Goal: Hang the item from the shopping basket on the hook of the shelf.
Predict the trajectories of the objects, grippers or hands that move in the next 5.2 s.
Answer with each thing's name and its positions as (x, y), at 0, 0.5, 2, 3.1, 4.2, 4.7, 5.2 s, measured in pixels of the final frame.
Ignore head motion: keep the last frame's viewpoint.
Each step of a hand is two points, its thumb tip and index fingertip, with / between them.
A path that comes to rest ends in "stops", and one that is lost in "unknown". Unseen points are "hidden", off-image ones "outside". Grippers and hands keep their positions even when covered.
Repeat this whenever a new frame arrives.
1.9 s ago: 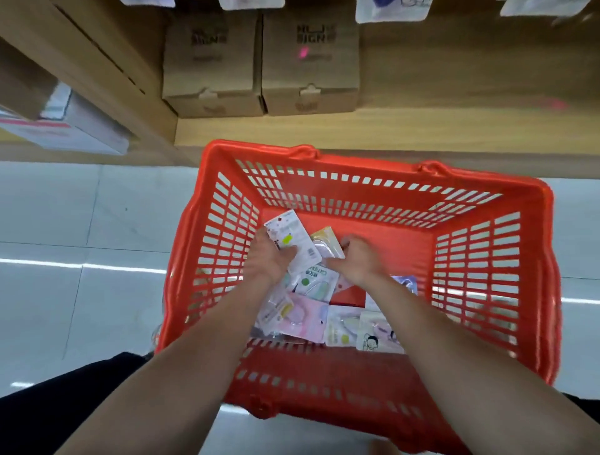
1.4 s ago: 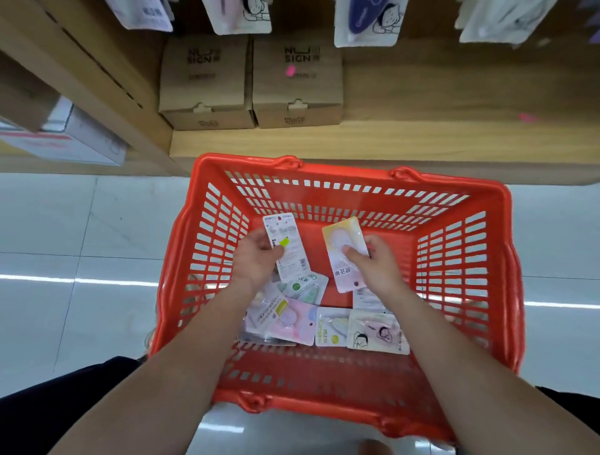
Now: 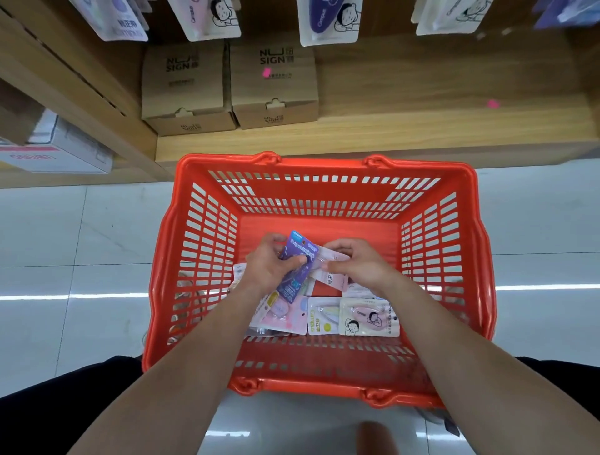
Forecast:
purple correction tape pack: (296, 265) (308, 264) (284, 261) (292, 251) (287, 252) (279, 235) (259, 187)
pink and yellow correction tape pack: (330, 267) (335, 273) (301, 244) hidden hidden hidden hidden
white Campus tape pack with lilac label: (359, 291) (359, 291) (336, 267) (311, 265) (306, 266) (303, 250) (300, 203)
purple correction tape pack: hidden hidden hidden hidden (377, 294) (354, 247) (372, 220)
left hand: (305, 255)/(288, 240) (313, 275)/(303, 249) (294, 258)/(284, 250) (314, 268)/(300, 255) (311, 265)/(296, 255) (309, 255)/(298, 242) (318, 210)/(294, 192)
right hand: (321, 266)/(320, 255) (328, 244)/(326, 263) (338, 281)/(347, 266) (329, 256)/(333, 257) (382, 296)/(376, 279) (367, 220)/(370, 224) (387, 213)/(407, 205)

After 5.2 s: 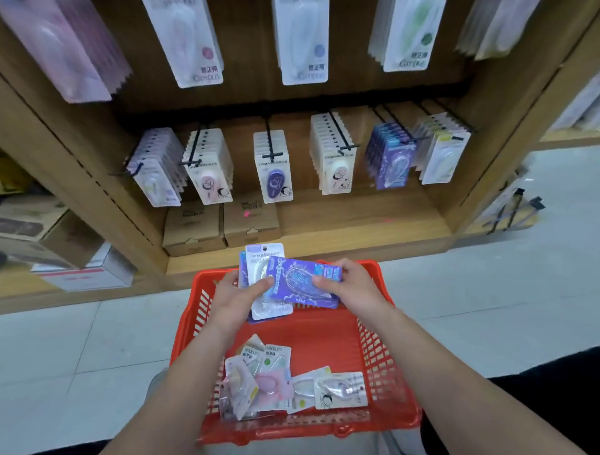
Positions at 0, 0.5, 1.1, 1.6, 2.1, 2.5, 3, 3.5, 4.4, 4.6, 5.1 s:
purple correction tape pack: (244, 272) (293, 213) (325, 197) (323, 193) (309, 201) (265, 210) (192, 154) (130, 208) (78, 243) stops
white Campus tape pack with lilac label: (266, 280) (317, 224) (342, 211) (341, 205) (330, 211) (297, 210) (279, 110) (205, 179) (152, 204) (147, 201) (150, 190)
purple correction tape pack: (303, 282) (382, 211) (407, 175) (398, 168) (395, 164) stops
left hand: (275, 281)/(262, 274) (322, 222)/(303, 213) (344, 207)/(327, 199) (344, 202)/(327, 195) (332, 209)/(314, 204) (282, 212)/(271, 209) (214, 161)/(197, 147) (158, 204)/(143, 197) (107, 243)/(98, 239) (102, 238)/(88, 237) (100, 237)/(83, 238)
right hand: (311, 279)/(321, 274) (391, 218)/(396, 216) (409, 182)/(414, 186) (400, 169)/(409, 175) (335, 215)/(337, 214) (302, 215)/(307, 215) (286, 120)/(295, 116) (213, 182)/(218, 173) (162, 211)/(165, 201) (155, 208)/(160, 199) (155, 193)/(164, 202)

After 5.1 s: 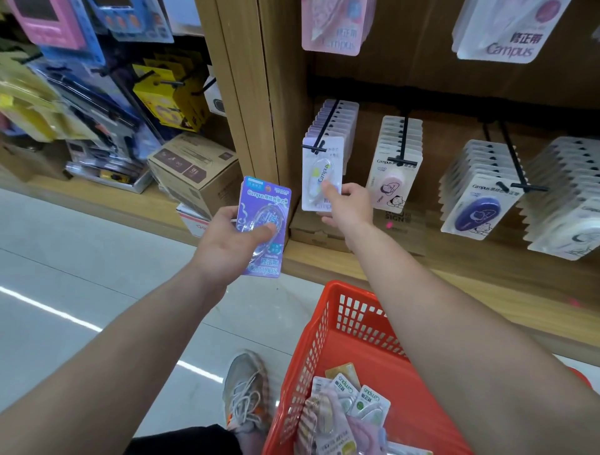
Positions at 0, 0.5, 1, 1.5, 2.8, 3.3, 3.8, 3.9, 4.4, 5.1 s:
purple correction tape pack: (262, 226) (270, 227) (354, 230) (555, 262) outside outside stops
pink and yellow correction tape pack: hidden hidden (317, 207) (476, 253) outside outside (595, 181) (590, 142) outside (598, 48)
left hand: (273, 219)/(250, 210) (282, 220)/(255, 213) (370, 220)/(329, 214) (477, 274)/(480, 246) outside/(592, 244) outside (555, 191)/(540, 157) (508, 164)/(492, 127) (330, 93)/(311, 45) (483, 127)/(478, 72)
right hand: (327, 179)/(330, 191) (331, 192)/(341, 199) (368, 231)/(370, 228) (588, 267)/(589, 257) outside outside outside outside outside outside

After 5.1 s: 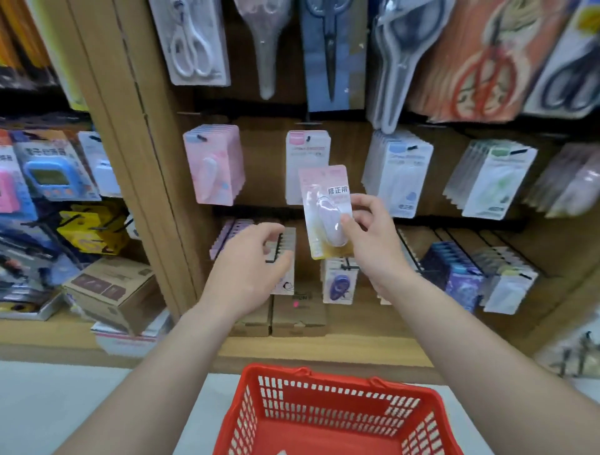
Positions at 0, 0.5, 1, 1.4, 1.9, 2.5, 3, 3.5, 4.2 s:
pink and yellow correction tape pack: (326, 212) (567, 212) outside outside (591, 182) hidden hidden hidden hidden
left hand: (288, 250)/(283, 223) (495, 239)/(488, 207) (553, 231)/(553, 199) (554, 224)/(551, 195) (521, 243)/(513, 215) outside/(299, 434) outside outside outside
right hand: (342, 213)/(347, 197) (587, 221)/(591, 209) outside outside (578, 219)/(577, 210) (381, 440)/(380, 436) outside outside outside

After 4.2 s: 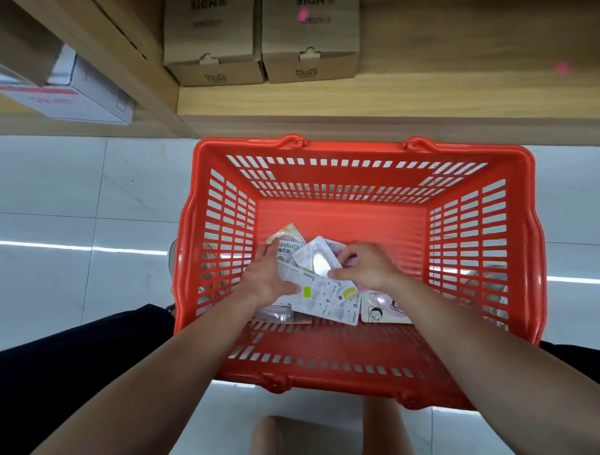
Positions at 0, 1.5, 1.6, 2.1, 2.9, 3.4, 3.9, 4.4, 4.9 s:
cream cartoon pack with pink tape: (386, 308) (386, 308) (386, 308) (386, 308) (386, 308) (386, 308) (386, 308) (386, 308) (384, 279)
pink and blue correction tape pack: (325, 293) (325, 293) (325, 293) (325, 293) (370, 234) (370, 253) (364, 276) (328, 259) (322, 254)
white Campus tape pack with yellow label: (325, 265) (377, 236) (380, 238) (327, 252) (310, 245) (314, 253) (323, 254) (321, 236) (314, 231)
white Campus tape pack with purple label: (289, 251) (316, 243) (315, 241) (311, 291) hidden hidden hidden hidden hidden
white pack with yellow-green sticker: (312, 293) (324, 297) stops
left hand: (301, 289)/(274, 237) (319, 248)/(311, 227) (317, 241)/(313, 225) (336, 250)/(325, 236) (320, 239)/(305, 227) (322, 250)/(313, 232) (327, 244)/(319, 224) (334, 261)/(321, 242) (333, 255)/(315, 235)
right hand: (326, 275)/(337, 269) (374, 240)/(375, 231) (376, 240)/(377, 232) (354, 228)/(359, 229) (365, 235)/(367, 227) (361, 238)/(374, 234) (363, 265)/(366, 244) (373, 275)/(377, 265) (378, 272)/(381, 258)

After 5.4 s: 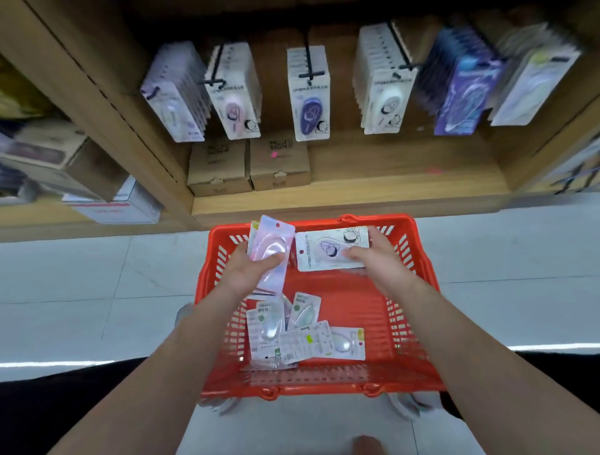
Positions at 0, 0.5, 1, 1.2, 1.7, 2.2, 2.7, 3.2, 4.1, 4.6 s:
cream cartoon pack with pink tape: (332, 249) (279, 222) (233, 125) (231, 122) (234, 110) (228, 113) stops
pink and blue correction tape pack: (272, 253) (194, 192) (84, 155) (87, 150) (87, 150) (77, 125) (48, 62) outside outside outside
white Campus tape pack with yellow label: (254, 236) hidden hidden hidden hidden hidden (90, 105) (4, 65) outside outside
white Campus tape pack with purple label: hidden (218, 248) (147, 221) (153, 217) (156, 218) (163, 202) (143, 178) (52, 139) (17, 114) (30, 117)
left hand: (285, 252)/(266, 243) (236, 189)/(220, 184) (152, 159)/(141, 157) (154, 156)/(143, 154) (156, 157)/(146, 155) (158, 129)/(150, 130) (99, 92)/(104, 89) outside outside outside
right hand: (342, 253)/(346, 235) (282, 244)/(285, 214) (237, 135)/(241, 122) (236, 130)/(241, 118) (238, 119)/(249, 121) (163, 154)/(171, 139) (147, 121)/(169, 101) outside outside outside

